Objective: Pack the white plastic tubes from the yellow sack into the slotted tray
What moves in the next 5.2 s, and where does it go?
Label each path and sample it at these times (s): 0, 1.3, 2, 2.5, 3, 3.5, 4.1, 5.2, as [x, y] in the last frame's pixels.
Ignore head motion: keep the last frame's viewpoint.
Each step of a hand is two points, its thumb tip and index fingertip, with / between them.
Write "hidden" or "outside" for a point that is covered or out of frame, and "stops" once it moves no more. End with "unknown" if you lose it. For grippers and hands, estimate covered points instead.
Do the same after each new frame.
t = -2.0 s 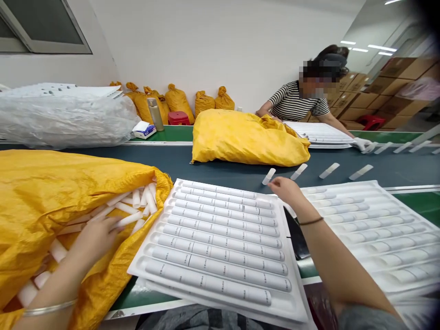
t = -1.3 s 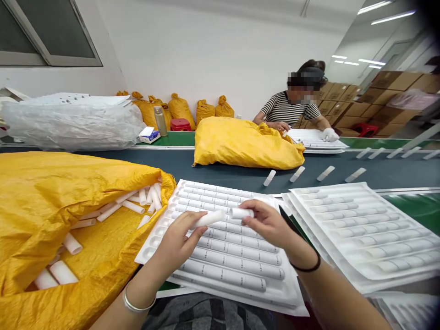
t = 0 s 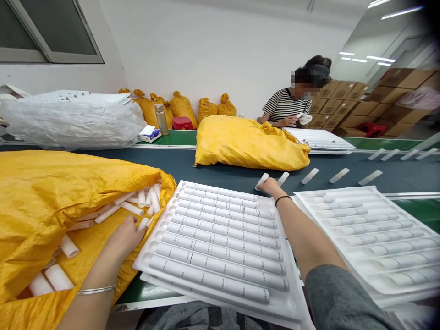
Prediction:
white plastic tube cap: [264, 178] [301, 185] stops
white labelled tube: [260, 185] [289, 192] stops
white plastic tube cap: [143, 224] hidden hidden [249, 187] [257, 176] [277, 181] stops
white labelled tube: hidden hidden hidden [220, 210] [253, 183] [273, 188] stops
white plastic tube cap: hidden hidden hidden hidden hidden [181, 220] [179, 252] [256, 171]
white labelled tube: hidden hidden hidden hidden hidden [240, 199] hidden [249, 175]
left hand: [145, 223]/[138, 222] [200, 243]/[204, 219] [197, 242]/[206, 227] [179, 227]/[181, 211] unknown
right hand: [257, 181]/[261, 180] [238, 238]/[227, 227] [231, 232]/[225, 224] [229, 212]/[229, 205] [255, 184]/[258, 183] [246, 202]/[242, 195] [232, 230]/[223, 218] [247, 175]/[249, 174]

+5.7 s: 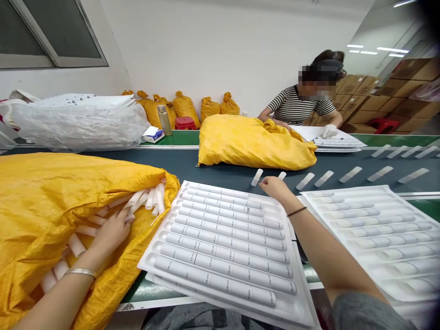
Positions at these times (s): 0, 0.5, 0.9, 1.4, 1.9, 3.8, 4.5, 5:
white plastic tube cap: [258, 174] [298, 180] stops
white labelled tube: [255, 182] [291, 188] stops
white plastic tube cap: hidden [132, 223] [162, 221] [197, 238] [206, 242] [266, 177] stops
white labelled tube: hidden [257, 200] [256, 221] [232, 233] [229, 236] [262, 185] stops
white plastic tube cap: hidden hidden hidden hidden hidden hidden [129, 225] [201, 222]
white labelled tube: hidden hidden hidden hidden hidden hidden [277, 215] [239, 221]
left hand: [134, 217]/[130, 210] [144, 223]/[138, 218] [166, 221]/[167, 210] [202, 239]/[202, 227] [199, 248]/[208, 231] unknown
right hand: [259, 185]/[261, 187] [258, 203]/[258, 199] [255, 226]/[252, 216] [243, 238]/[235, 227] [239, 232]/[232, 227] [268, 192]/[268, 193] [274, 219]/[272, 213] [241, 228]/[236, 215]

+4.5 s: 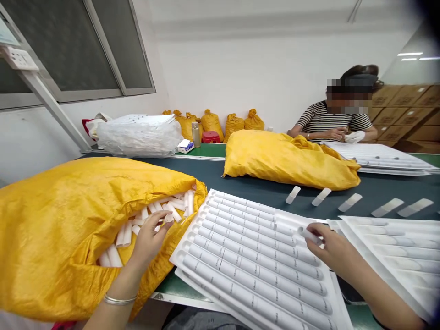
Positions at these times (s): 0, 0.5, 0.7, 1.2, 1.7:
white plastic tube cap: [168, 219] [234, 224] [234, 234] [236, 244] [285, 186]
white labelled tube: [310, 236] [271, 229] [265, 234] [258, 244] [278, 191]
left hand: [171, 222]/[172, 214] [229, 224]/[225, 216] [237, 239]/[237, 229] [237, 252]/[243, 238] [176, 213]/[181, 210]
right hand: [306, 239]/[304, 233] [273, 235]/[268, 223] [277, 242]/[266, 226] [263, 249]/[254, 236] [276, 194]/[278, 192]

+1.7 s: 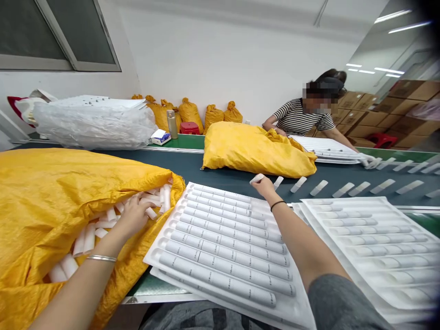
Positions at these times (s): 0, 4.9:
white plastic tube cap: [259, 177] [296, 181]
white labelled tube: [253, 182] [290, 189]

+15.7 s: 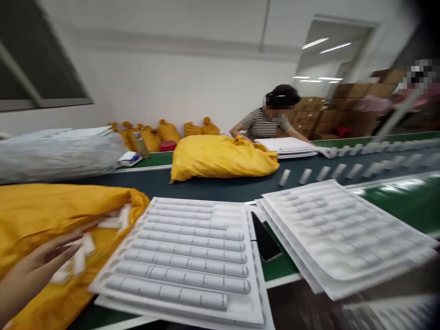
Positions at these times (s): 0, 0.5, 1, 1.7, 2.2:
white plastic tube cap: hidden hidden [89, 246] [156, 240] [164, 249]
white labelled tube: hidden hidden hidden [225, 229] [183, 247]

